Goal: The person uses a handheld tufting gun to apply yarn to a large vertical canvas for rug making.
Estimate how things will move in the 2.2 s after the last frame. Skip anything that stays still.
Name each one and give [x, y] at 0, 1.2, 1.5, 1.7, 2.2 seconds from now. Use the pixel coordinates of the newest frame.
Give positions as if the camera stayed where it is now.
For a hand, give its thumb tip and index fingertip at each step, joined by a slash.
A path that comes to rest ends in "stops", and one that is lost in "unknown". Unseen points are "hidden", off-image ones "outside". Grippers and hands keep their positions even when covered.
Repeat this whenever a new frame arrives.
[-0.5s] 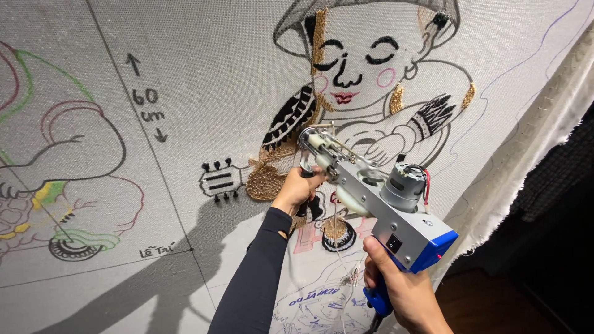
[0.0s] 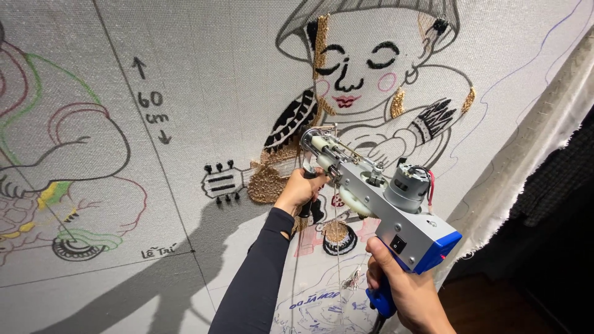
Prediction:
silver and blue tufting gun: [382, 208] [436, 219] [440, 220] [443, 220] [430, 220]
left hand: [329, 177]/[320, 178] [359, 189]/[356, 188] [364, 193]/[362, 194] [366, 194]/[363, 196] [311, 165]/[301, 162]
right hand: [371, 243]/[377, 250] [446, 265]/[421, 254] [455, 267]/[430, 253] [456, 266]/[433, 253] [445, 266]/[424, 254]

